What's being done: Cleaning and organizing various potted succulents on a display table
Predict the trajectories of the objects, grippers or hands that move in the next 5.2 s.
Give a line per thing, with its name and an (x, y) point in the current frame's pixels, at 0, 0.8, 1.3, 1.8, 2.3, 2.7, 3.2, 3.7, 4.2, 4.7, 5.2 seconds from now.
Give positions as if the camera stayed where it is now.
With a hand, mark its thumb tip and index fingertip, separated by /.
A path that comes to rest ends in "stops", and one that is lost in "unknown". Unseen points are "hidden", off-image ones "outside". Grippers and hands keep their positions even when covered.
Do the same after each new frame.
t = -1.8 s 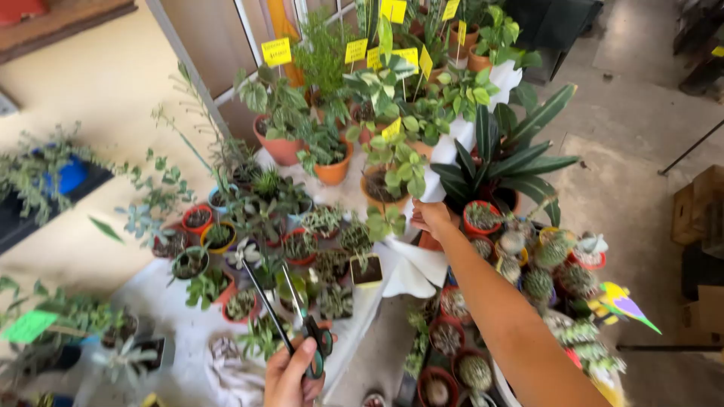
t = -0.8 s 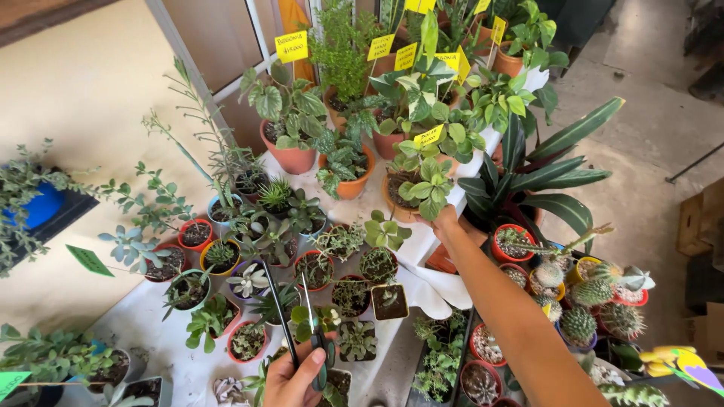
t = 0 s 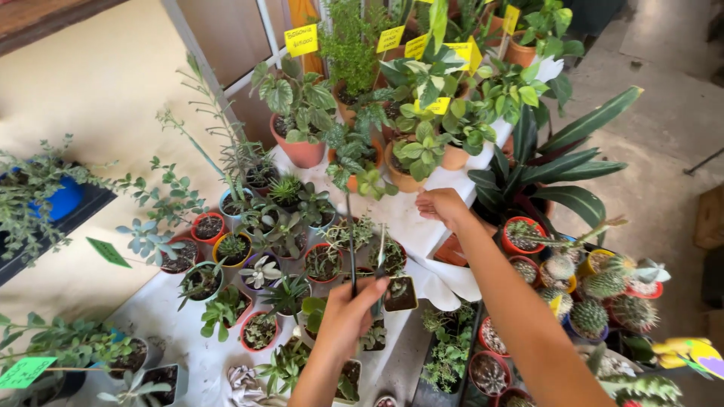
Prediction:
black and green scissors: (380, 275) (469, 217) (433, 216) (422, 216) stops
thin black stick tool: (352, 246) (431, 203) (433, 192) (411, 200) stops
pale gray cleaning rag: (244, 384) (244, 384) (244, 384) (244, 384) (244, 384) outside outside (228, 364) (212, 354) (194, 341) (154, 324)
small square black pot with gray succulent: (153, 386) (153, 386) (153, 386) (153, 386) (153, 386) (153, 386) (153, 386) (153, 386) (133, 384) (137, 380) (126, 390)
left hand: (383, 284)/(388, 294) (422, 222)/(418, 222) (421, 205)/(416, 206) (399, 280)/(409, 271) outside outside outside outside (122, 398)/outside (160, 392)/(75, 398) (148, 402)/outside
right hand: (419, 190)/(417, 199) (474, 208)/(480, 211) (436, 208)/(439, 211) (440, 207)/(441, 199) outside outside/(277, 392) outside (229, 374)/(222, 349) (211, 387)/(208, 351) (206, 363)/(192, 334) (175, 337)/(162, 310)

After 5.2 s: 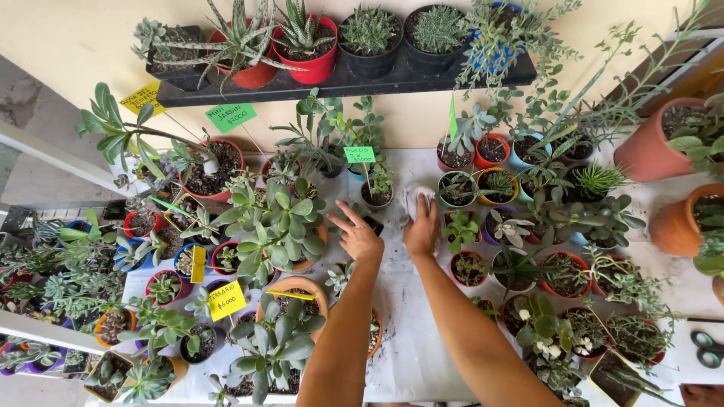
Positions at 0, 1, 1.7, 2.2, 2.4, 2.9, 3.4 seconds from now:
pale gray cleaning rag: (419, 201) (418, 165) (416, 171) (414, 178) (403, 181) stops
small square black pot with gray succulent: (370, 226) (361, 238) stops
left hand: (365, 242)/(337, 204) (406, 260)/(396, 233) (405, 236)/(404, 238) (426, 258)/(425, 262) (410, 251)/(408, 253) (371, 239)/(369, 239) (363, 239)/(360, 237)
right hand: (410, 218)/(422, 193) (406, 183)/(412, 156) (406, 189)/(415, 161) (418, 200)/(425, 172) (396, 208)/(404, 206) (345, 212)/(345, 207) (331, 204)/(323, 194)

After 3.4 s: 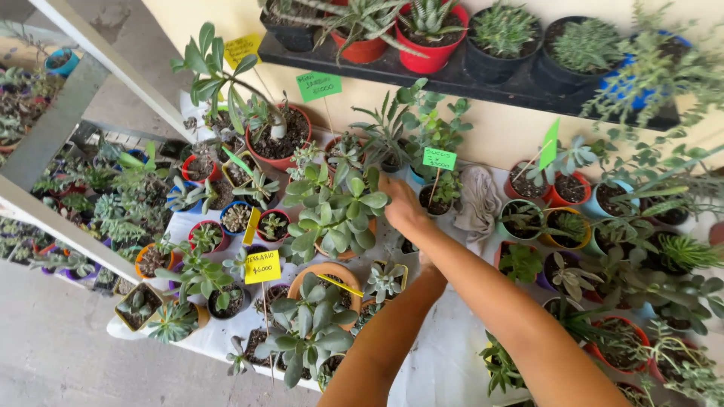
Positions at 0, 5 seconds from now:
pale gray cleaning rag: (480, 201) (466, 192)
right hand: (388, 203)/(383, 190) (451, 199)/(449, 181)

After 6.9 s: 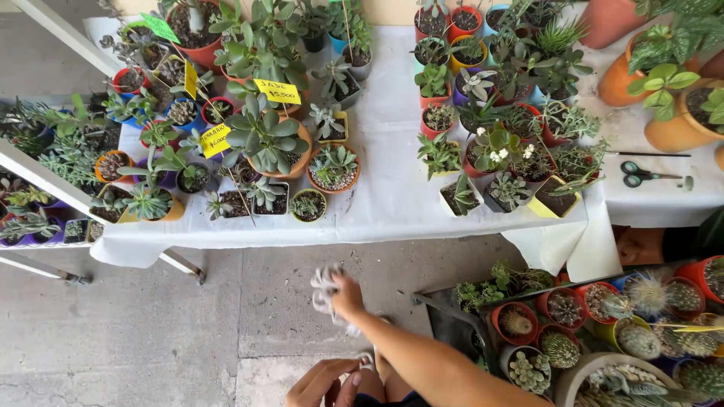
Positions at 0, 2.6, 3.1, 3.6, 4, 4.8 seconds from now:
pale gray cleaning rag: (328, 292) (390, 58) (391, 96) (389, 163) (343, 230) (224, 337)
right hand: (329, 289)/(324, 279) (377, 69)/(368, 50) (382, 100)/(386, 80) (377, 174)/(375, 150) (334, 232)/(338, 224) (234, 349)/(239, 345)

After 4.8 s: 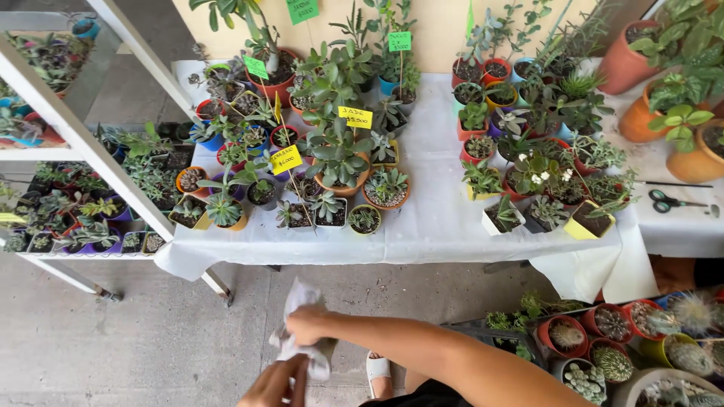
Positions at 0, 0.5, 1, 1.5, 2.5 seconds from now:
pale gray cleaning rag: (302, 328) (326, 344) (462, 281) (446, 215) (423, 193)
left hand: (304, 366)/(306, 354) (327, 337)/(322, 305) (434, 290)/(431, 269) (452, 236)/(442, 214) (445, 201)/(438, 193)
right hand: (301, 347)/(305, 343) (346, 332)/(342, 322) (467, 312)/(479, 260) (433, 229)/(448, 230) (419, 208)/(442, 192)

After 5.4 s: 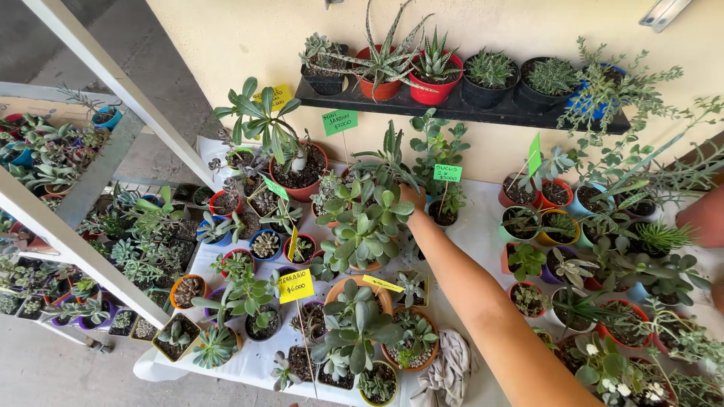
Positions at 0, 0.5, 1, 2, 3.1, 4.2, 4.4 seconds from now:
pale gray cleaning rag: (449, 367) (449, 367) (449, 367) (449, 367) (449, 367) (445, 387) (441, 377)
dark round pot with tall long-leaved succulent: (398, 194) (404, 190) (414, 190) (404, 190) (418, 171) outside outside
right hand: (396, 189)/(397, 195) (408, 180)/(406, 180) (415, 170)/(407, 175) (412, 179)/(414, 181) (431, 163)/(430, 167) (446, 364)/(481, 346) (462, 365)/(476, 356)

